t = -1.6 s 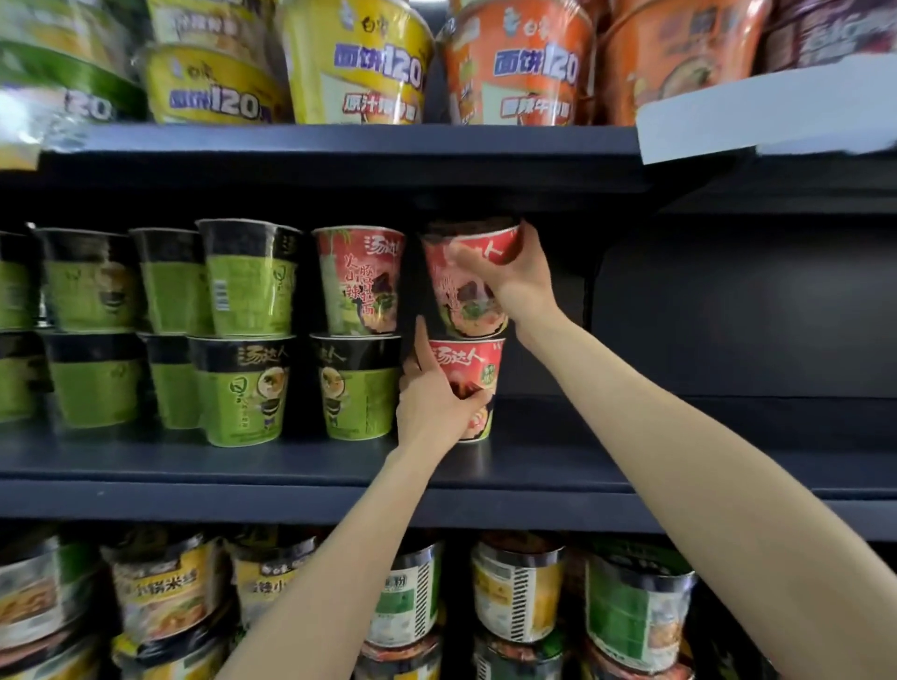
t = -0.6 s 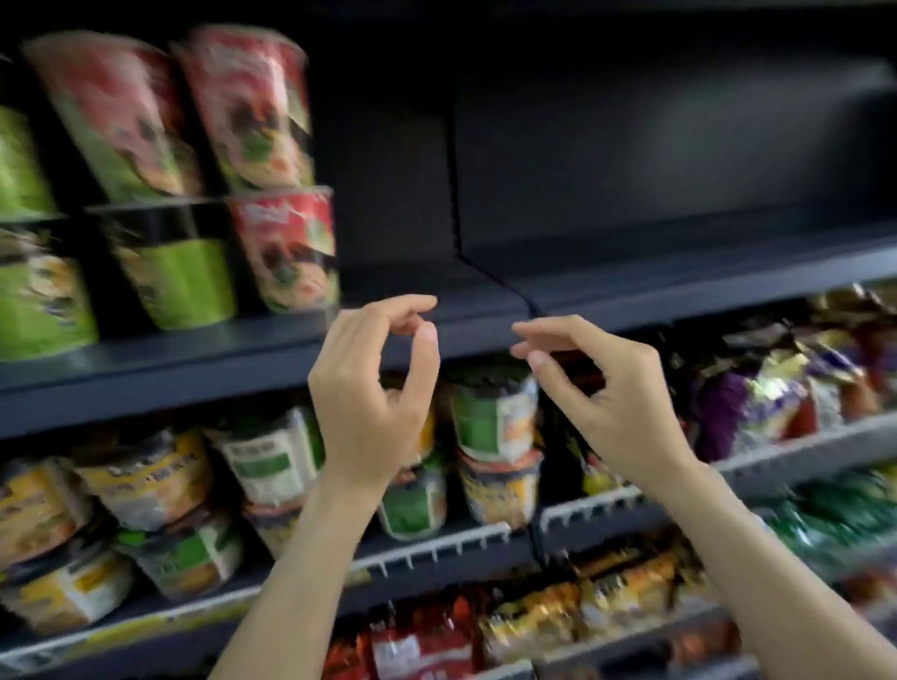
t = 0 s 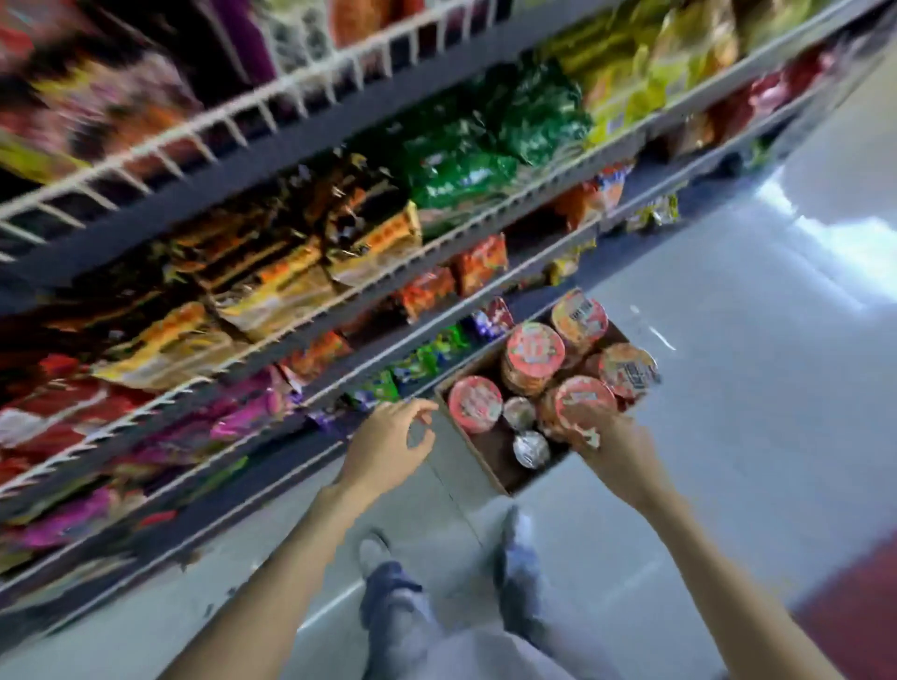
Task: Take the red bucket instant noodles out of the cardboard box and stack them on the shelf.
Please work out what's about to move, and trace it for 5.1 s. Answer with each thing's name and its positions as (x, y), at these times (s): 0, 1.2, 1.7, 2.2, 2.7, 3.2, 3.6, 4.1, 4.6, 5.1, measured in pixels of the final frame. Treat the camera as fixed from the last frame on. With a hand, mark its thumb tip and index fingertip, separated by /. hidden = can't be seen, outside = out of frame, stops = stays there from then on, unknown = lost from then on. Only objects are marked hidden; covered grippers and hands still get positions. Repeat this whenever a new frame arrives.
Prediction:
red and green noodle cup: (519, 414) (519, 414) (523, 411) (527, 417) (531, 394) (463, 315) outside hidden hidden hidden
red and green noodle cup: (530, 449) (524, 447) (524, 454) (539, 444) (607, 364) (554, 174) hidden hidden hidden hidden
left hand: (433, 432)/(436, 412) (511, 419)/(523, 401) (517, 424)/(536, 400) (516, 434)/(536, 400) (532, 420)/(526, 362) (524, 349)/(435, 235) unknown
right hand: (574, 441)/(560, 419) (514, 462)/(521, 425) (514, 482)/(525, 445) (522, 464)/(547, 424) (585, 391)/(614, 332) (534, 237)/(596, 83) unknown

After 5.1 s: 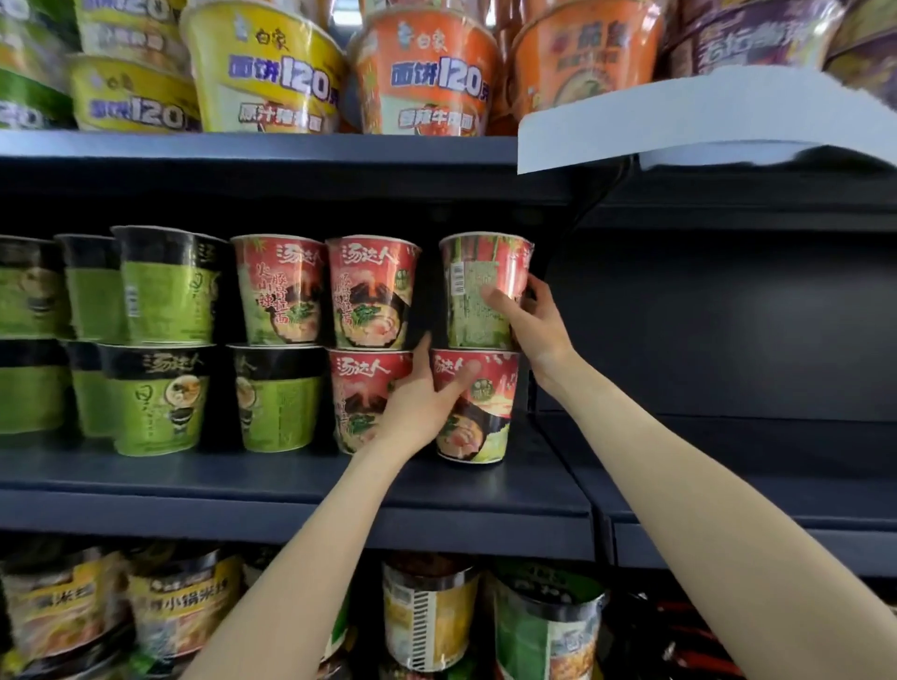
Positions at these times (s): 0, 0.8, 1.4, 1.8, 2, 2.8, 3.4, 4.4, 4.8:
left hand: (477, 359)/(427, 326) (535, 429)/(531, 396) outside outside outside outside outside unknown
right hand: (479, 291)/(516, 276) (629, 408)/(624, 360) unknown

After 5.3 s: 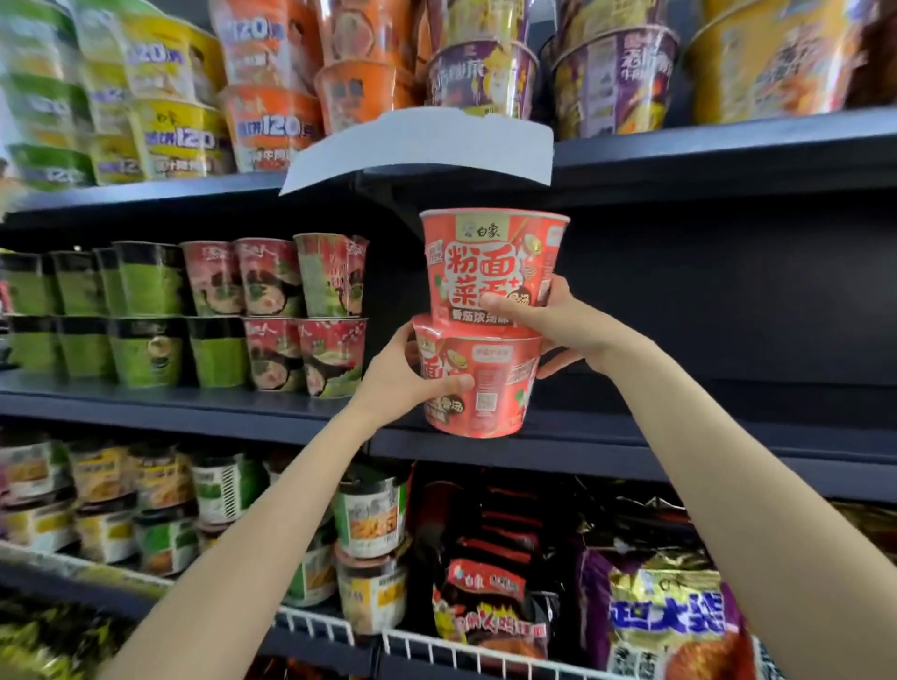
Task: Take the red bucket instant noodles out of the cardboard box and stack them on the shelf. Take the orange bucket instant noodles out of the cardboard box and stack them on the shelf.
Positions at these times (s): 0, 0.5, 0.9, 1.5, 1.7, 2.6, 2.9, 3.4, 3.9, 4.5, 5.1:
coral-red noodle bucket: (476, 379) (462, 363) (448, 356) hidden hidden hidden hidden hidden hidden hidden (405, 349)
coral-red noodle bucket: (492, 269) (450, 283) (443, 282) stops
left hand: (481, 380)/(436, 321) (425, 358)/(415, 331) (423, 352)/(411, 323) outside outside outside outside outside outside outside unknown
right hand: (480, 300)/(523, 276) (431, 313)/(497, 287) (464, 352)/(484, 311) outside outside outside unknown

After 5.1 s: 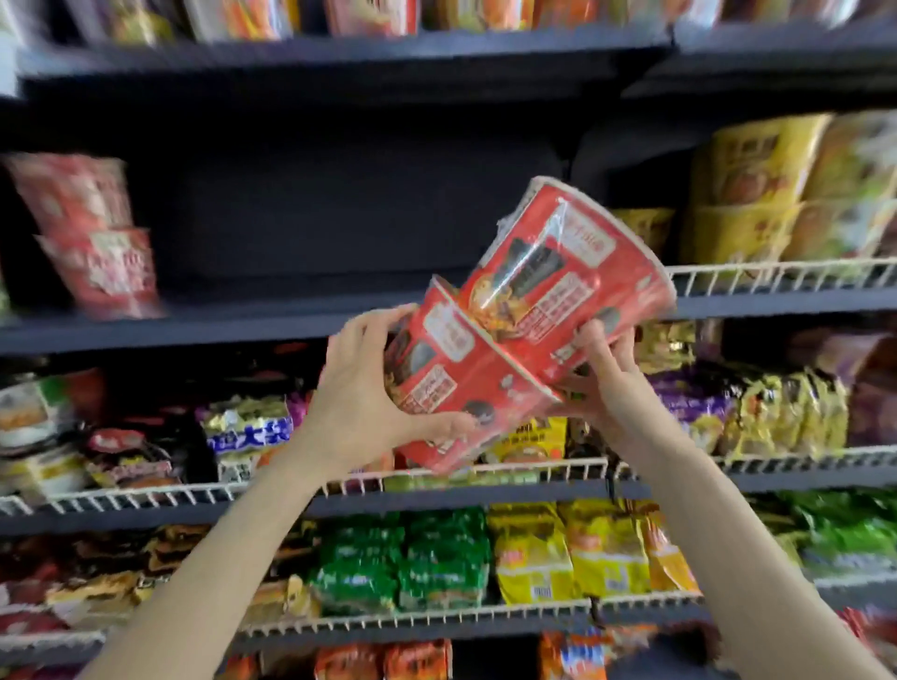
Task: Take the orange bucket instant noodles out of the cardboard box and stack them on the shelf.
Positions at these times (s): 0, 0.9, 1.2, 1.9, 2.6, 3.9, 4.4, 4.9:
red banmian noodle bucket: (455, 381) (535, 237) (543, 240) stops
red banmian noodle bucket: (568, 280) (551, 150) (546, 166) (545, 174) stops
left hand: (474, 430)/(421, 308) (547, 237)/(502, 216) (565, 235)/(507, 223) (500, 256)/(503, 254) outside outside outside outside
right hand: (576, 330)/(581, 309) (558, 155)/(583, 136) (552, 168)/(574, 158) (572, 267)/(566, 245) outside outside outside outside

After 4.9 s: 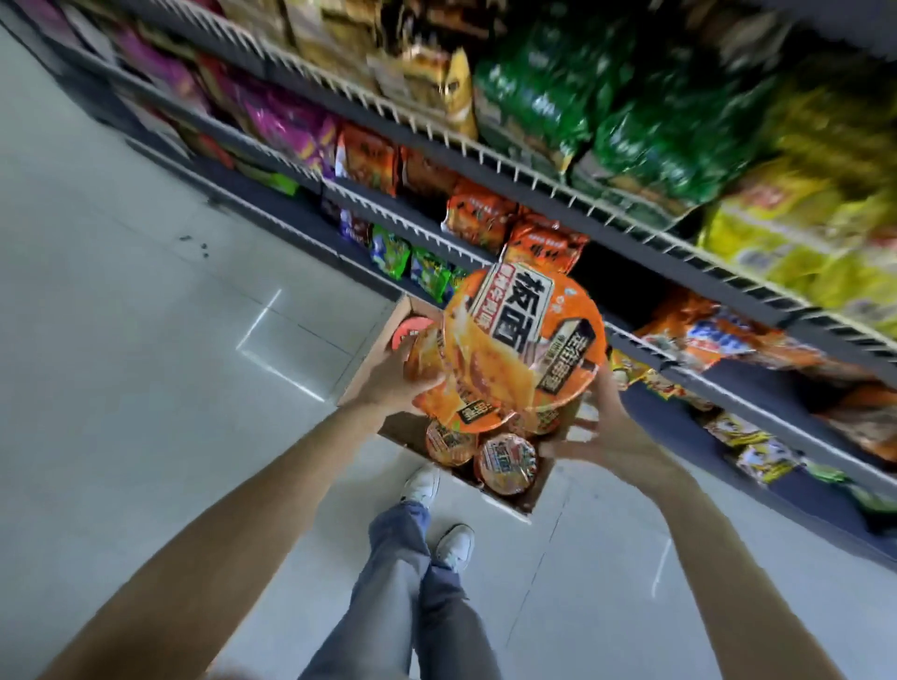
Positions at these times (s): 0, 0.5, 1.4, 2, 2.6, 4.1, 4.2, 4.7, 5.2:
orange noodle bucket: (451, 390) (502, 163) hidden hidden hidden hidden hidden hidden hidden
orange noodle bucket: (523, 336) outside hidden hidden hidden hidden hidden hidden hidden
orange noodle bucket: (451, 443) (451, 443) (451, 443) (451, 443) (451, 443) (451, 443) (451, 443) (454, 431) (433, 416)
left hand: (449, 380)/(427, 341) outside unknown
right hand: (534, 447)/(573, 339) (684, 142)/outside unknown

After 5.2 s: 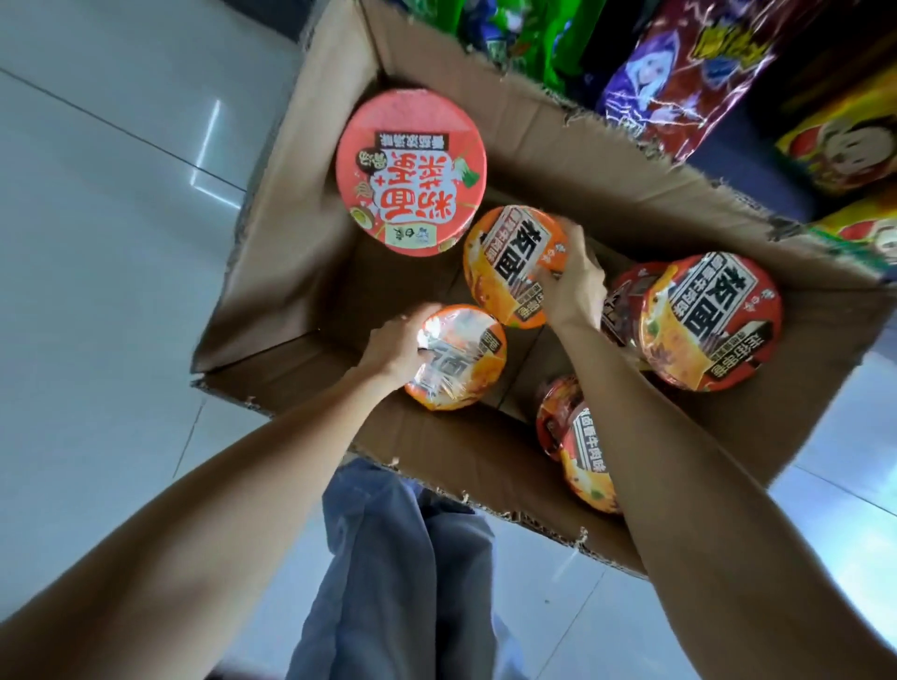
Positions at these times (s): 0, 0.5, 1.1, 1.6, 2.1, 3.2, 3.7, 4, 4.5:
orange noodle bucket: (455, 356) (367, 415) hidden hidden hidden hidden hidden hidden hidden
left hand: (431, 352)/(436, 303) (298, 449)/(234, 229) unknown

